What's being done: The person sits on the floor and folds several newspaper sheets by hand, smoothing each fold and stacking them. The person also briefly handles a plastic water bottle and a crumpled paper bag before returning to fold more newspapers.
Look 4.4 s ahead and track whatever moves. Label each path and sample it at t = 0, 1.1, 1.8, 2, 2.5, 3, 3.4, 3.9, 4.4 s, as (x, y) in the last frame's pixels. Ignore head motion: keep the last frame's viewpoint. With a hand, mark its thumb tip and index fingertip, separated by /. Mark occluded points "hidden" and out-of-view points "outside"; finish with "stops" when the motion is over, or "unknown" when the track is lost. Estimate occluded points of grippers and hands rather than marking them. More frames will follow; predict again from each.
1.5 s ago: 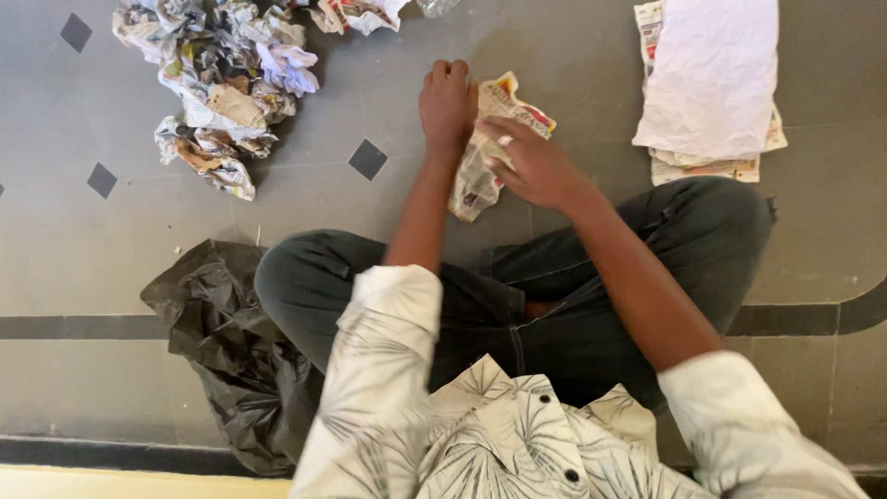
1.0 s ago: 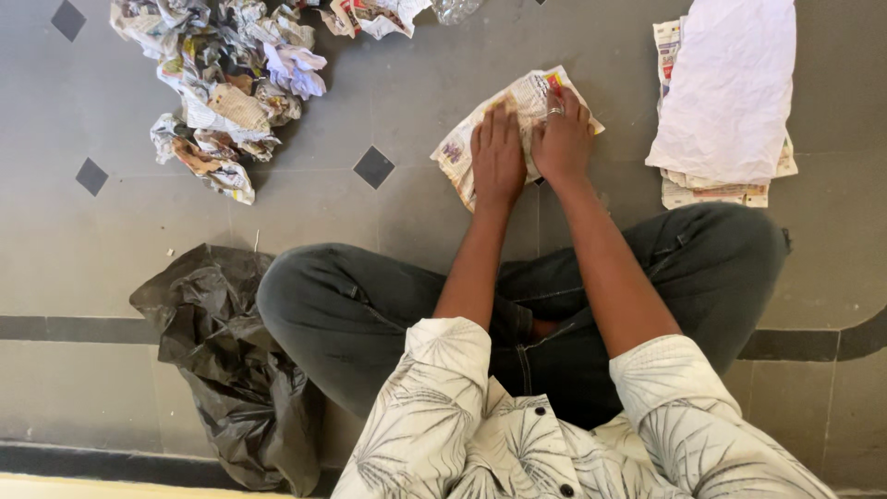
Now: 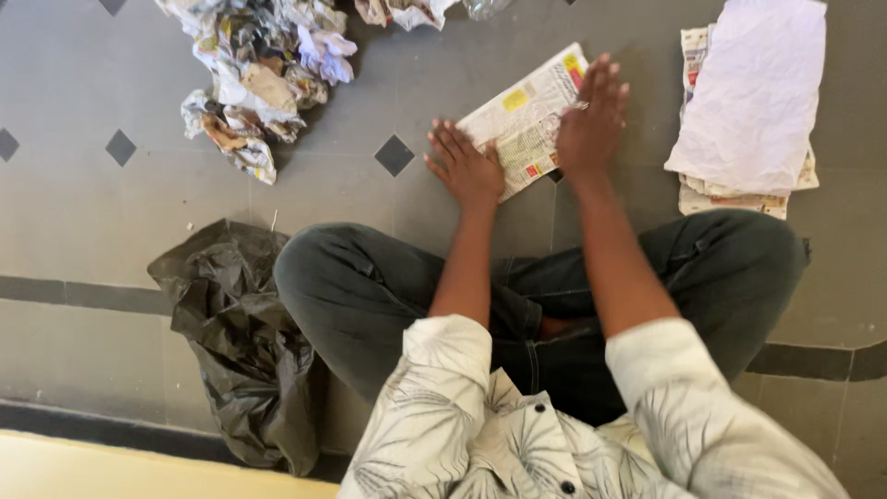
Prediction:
newspaper sheet with yellow header and building advert: (527, 122) (526, 120) (521, 112) (512, 112) (518, 105) (507, 102) (505, 99) (508, 96) (512, 94)
left hand: (489, 143)/(444, 124) (512, 147)/(491, 119) (520, 151)/(495, 116) (513, 151)/(489, 116) (498, 146)/(486, 112) (500, 142)/(490, 106) (499, 143)/(488, 109) (499, 143)/(484, 109) (491, 139)/(458, 107)
right hand: (572, 109)/(599, 64) (501, 139)/(508, 109) (536, 78)/(541, 52) (550, 96)/(543, 74) (502, 123)/(517, 92) (492, 131)/(500, 101) (501, 129)/(506, 101) (507, 130)/(518, 96) (507, 130)/(534, 90)

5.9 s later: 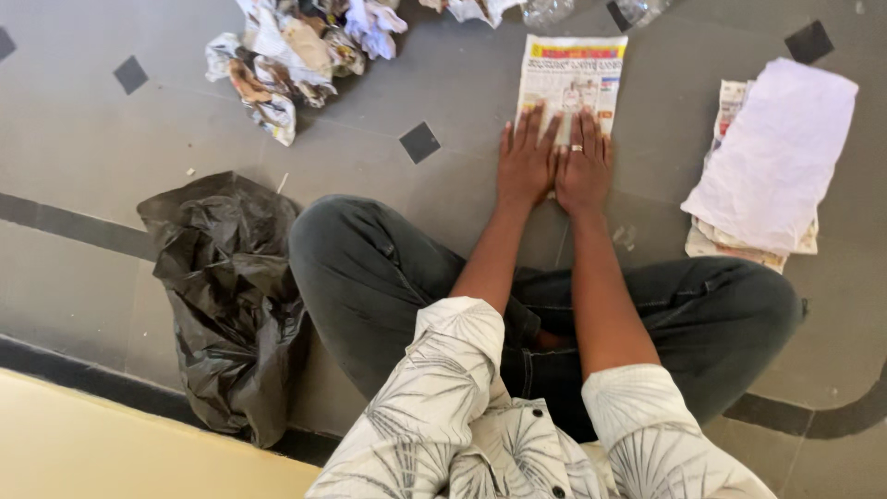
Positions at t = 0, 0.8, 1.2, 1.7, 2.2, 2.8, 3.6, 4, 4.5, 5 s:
newspaper sheet with yellow header and building advert: (567, 114) (572, 117) (571, 116) (574, 118) (574, 121) (648, 141) (640, 131) stops
left hand: (558, 151)/(554, 115) (565, 146)/(552, 107) (545, 137)/(517, 103) (538, 129)/(523, 114) (583, 84)/(580, 81) (571, 121)/(571, 120) (565, 117)/(562, 118) stops
right hand: (562, 150)/(579, 117) (577, 145)/(616, 117) (575, 145)/(614, 117) (573, 142)/(615, 117) (633, 123)/(627, 122) (668, 154)/(669, 141) (678, 151)/(678, 150) stops

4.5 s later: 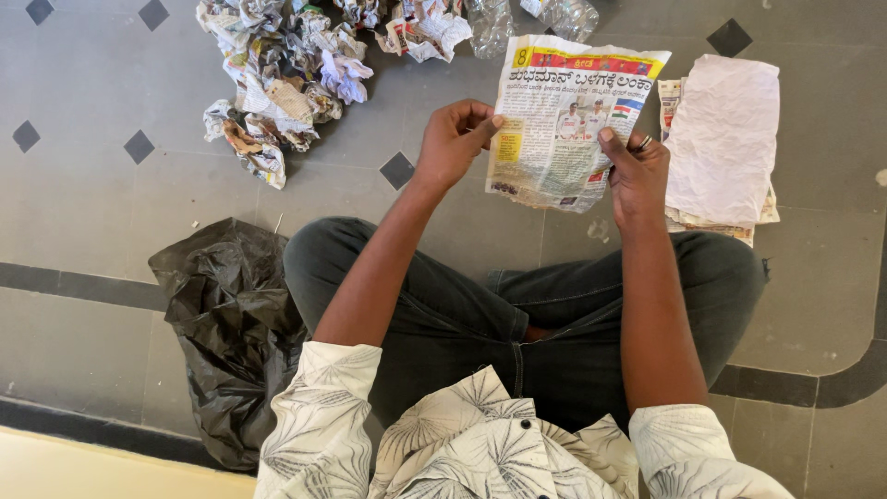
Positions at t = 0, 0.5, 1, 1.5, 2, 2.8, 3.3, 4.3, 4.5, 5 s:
newspaper sheet with yellow header and building advert: (571, 123) (573, 123) (570, 121) (515, 92) (517, 154) (493, 184) stops
left hand: (499, 119)/(499, 121) (499, 119)/(500, 122) (499, 119)/(499, 120) (515, 124)/(516, 120) (532, 188)/(522, 158) (513, 251)/(525, 218) (523, 252)/(523, 220) (456, 159)/(457, 150) (460, 154)/(459, 149) (467, 162)/(430, 122)
right hand: (604, 135)/(607, 135) (605, 135)/(606, 133) (603, 136)/(604, 133) (561, 146)/(563, 117) (552, 147)/(553, 149) (504, 163)/(502, 166) (525, 150)/(538, 144) (526, 160)/(542, 147) stops

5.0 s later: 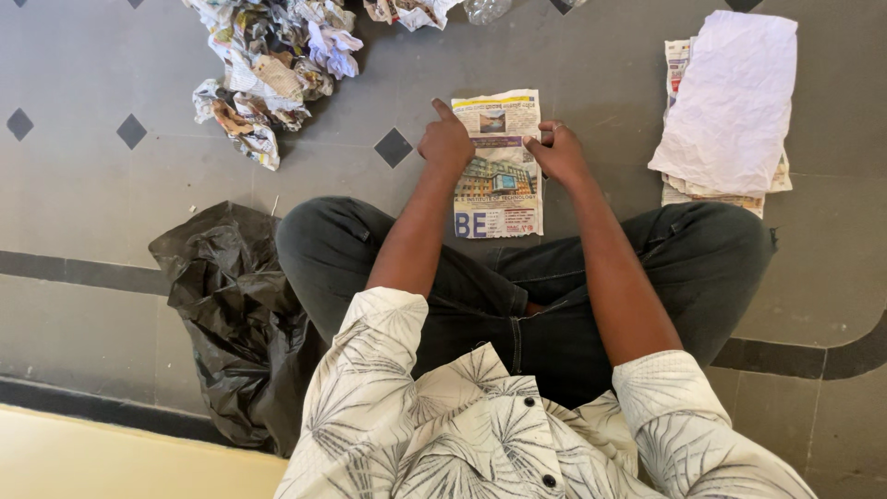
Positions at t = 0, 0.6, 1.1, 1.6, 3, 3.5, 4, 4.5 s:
newspaper sheet with yellow header and building advert: (498, 164) (540, 101) (770, 115) (749, 124) (732, 124) (725, 131) stops
white newspaper sheet with red lettering: (412, 11) (412, 11) (412, 11) (412, 11) (412, 11) (412, 11) (408, 6) (479, 27)
left hand: (466, 142)/(428, 100) (515, 68)/(511, 64) (736, 57)/(723, 53) (728, 83)/(708, 39) (336, 102)/(315, 91) (411, 81)/(412, 69) (446, 95)/(436, 40) (442, 2)/outside
right hand: (527, 142)/(543, 128) (577, 117)/(583, 107) (816, 126)/(834, 111) (800, 133)/(828, 121) (760, 96)/(790, 68) (649, 143)/(658, 132) (644, 149)/(653, 143) (635, 143)/(636, 135)

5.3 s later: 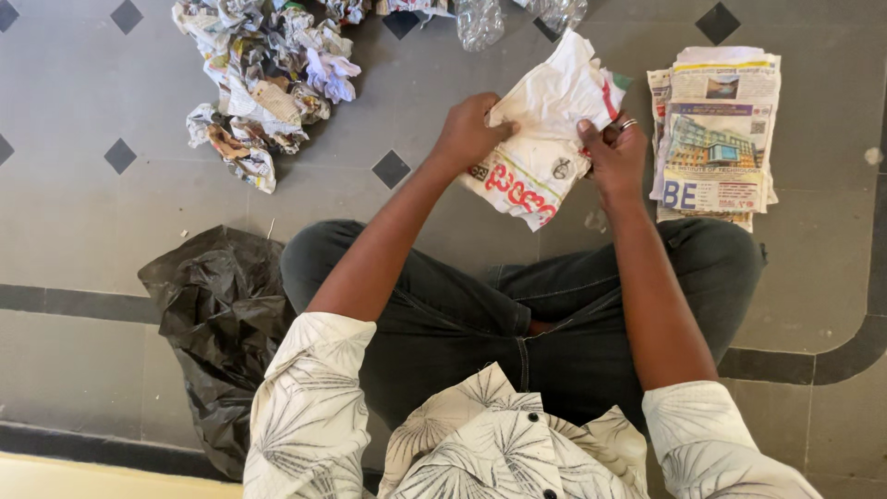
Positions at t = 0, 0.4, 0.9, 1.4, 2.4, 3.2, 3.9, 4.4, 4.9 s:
white newspaper sheet with red lettering: (547, 132) (563, 118) (563, 95) (526, 140) (534, 135) stops
left hand: (515, 127)/(502, 117) (512, 106)/(502, 128) (483, 105)/(479, 99) (524, 141)/(525, 112) (538, 136)/(520, 105) (510, 126)/(500, 93) (541, 144)/(539, 108) (481, 135)/(458, 99) (482, 134)/(458, 97)
right hand: (582, 126)/(590, 118) (604, 117)/(614, 110) (615, 113)/(635, 105) (568, 149)/(603, 129) (552, 129)/(563, 94) (540, 115)/(555, 78) (559, 114)/(576, 81) stops

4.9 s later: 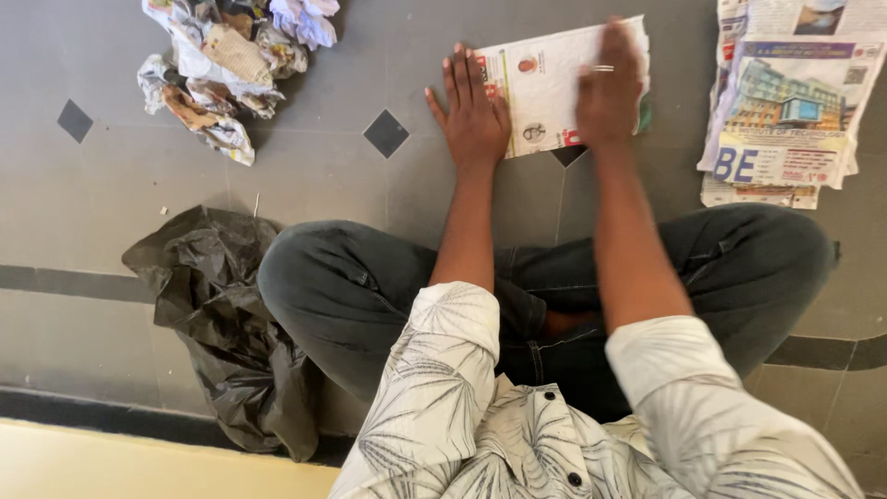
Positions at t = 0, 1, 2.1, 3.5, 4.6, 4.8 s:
white newspaper sheet with red lettering: (557, 90) (561, 92) (557, 96) (552, 55) (548, 80) (549, 79)
left hand: (496, 98)/(468, 55) (516, 102)/(496, 63) (515, 101)/(496, 60) (449, 62)/(460, 59) (538, 105)/(516, 65) (541, 107)/(517, 65)
right hand: (583, 67)/(608, 26) (563, 80)/(583, 31) (597, 68)/(648, 31) (520, 126)/(519, 118) (564, 69)/(571, 50) (601, 42)/(615, 23)

